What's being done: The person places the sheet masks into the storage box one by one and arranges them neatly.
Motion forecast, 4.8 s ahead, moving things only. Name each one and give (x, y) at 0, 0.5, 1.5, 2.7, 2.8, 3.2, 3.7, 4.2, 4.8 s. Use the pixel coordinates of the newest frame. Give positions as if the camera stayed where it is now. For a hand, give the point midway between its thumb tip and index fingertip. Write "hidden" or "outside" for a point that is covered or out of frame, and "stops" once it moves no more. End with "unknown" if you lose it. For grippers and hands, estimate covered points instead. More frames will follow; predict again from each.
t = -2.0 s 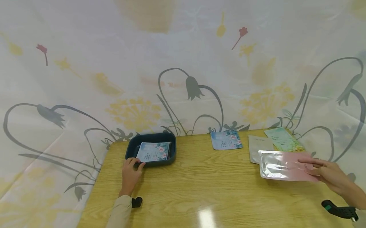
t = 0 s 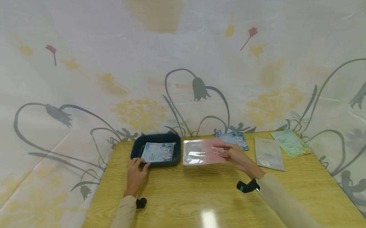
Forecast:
pink and silver sheet mask packet: (204, 152) (190, 148) (167, 145) (157, 152) stops
right hand: (217, 149) (203, 144) (179, 142) (171, 151) (171, 152) (171, 153) (177, 147) (195, 144) (220, 140)

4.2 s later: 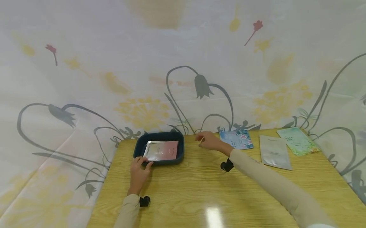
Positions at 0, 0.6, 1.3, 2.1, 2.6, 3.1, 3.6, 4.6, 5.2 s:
silver-white sheet mask packet: (274, 152) (274, 152) (274, 152) (274, 152) (274, 151) (267, 154) (265, 159) (247, 172) (232, 162)
right hand: (198, 142) (223, 139) (243, 136) (264, 133) (268, 139) (273, 146) (275, 155) (260, 165) (248, 157)

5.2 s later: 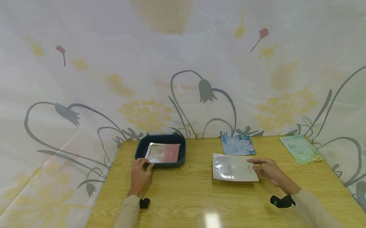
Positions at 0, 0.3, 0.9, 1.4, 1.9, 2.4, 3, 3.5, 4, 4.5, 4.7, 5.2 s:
silver-white sheet mask packet: (234, 168) (227, 164) (214, 159) (204, 155) (194, 153) (183, 150) (170, 148) (165, 150) (161, 153) stops
right hand: (250, 163) (243, 159) (231, 154) (221, 151) (211, 148) (199, 146) (188, 144) (183, 143) (177, 148) (177, 147) (180, 147) (194, 143)

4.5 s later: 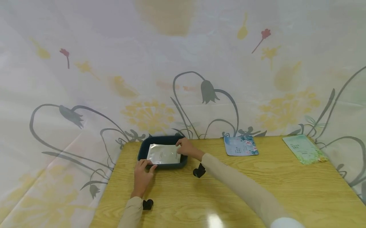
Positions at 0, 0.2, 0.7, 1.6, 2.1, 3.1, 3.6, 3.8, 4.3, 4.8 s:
blue floral sheet mask packet: (241, 146) (241, 146) (241, 146) (241, 146) (241, 146) (241, 146) (239, 147) (238, 150) (238, 152) (237, 156)
right hand: (179, 148) (183, 148) (197, 144) (226, 135) (239, 134) (252, 142) (253, 148) (252, 148) (251, 151) (250, 155)

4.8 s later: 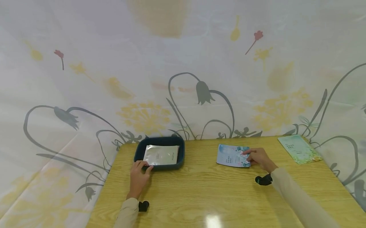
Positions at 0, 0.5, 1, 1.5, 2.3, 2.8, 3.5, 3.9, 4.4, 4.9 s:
blue floral sheet mask packet: (233, 156) (230, 152) (218, 149) (207, 148) (191, 148) (182, 147) (173, 146) (166, 147) (161, 152) (161, 154)
right hand: (246, 156) (242, 151) (231, 148) (220, 147) (204, 147) (194, 146) (184, 145) (177, 146) (172, 151) (176, 151)

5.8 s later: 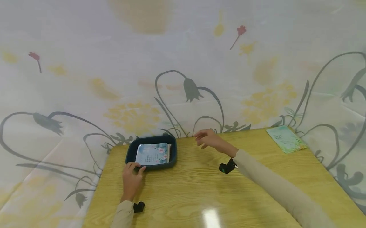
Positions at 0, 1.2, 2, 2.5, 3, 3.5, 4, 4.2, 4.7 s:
green sheet mask packet: (286, 139) (286, 139) (286, 139) (286, 139) (285, 138) (285, 138) (284, 139) (280, 141) (263, 152)
right hand: (197, 139) (249, 140) (276, 142) (290, 141) unknown

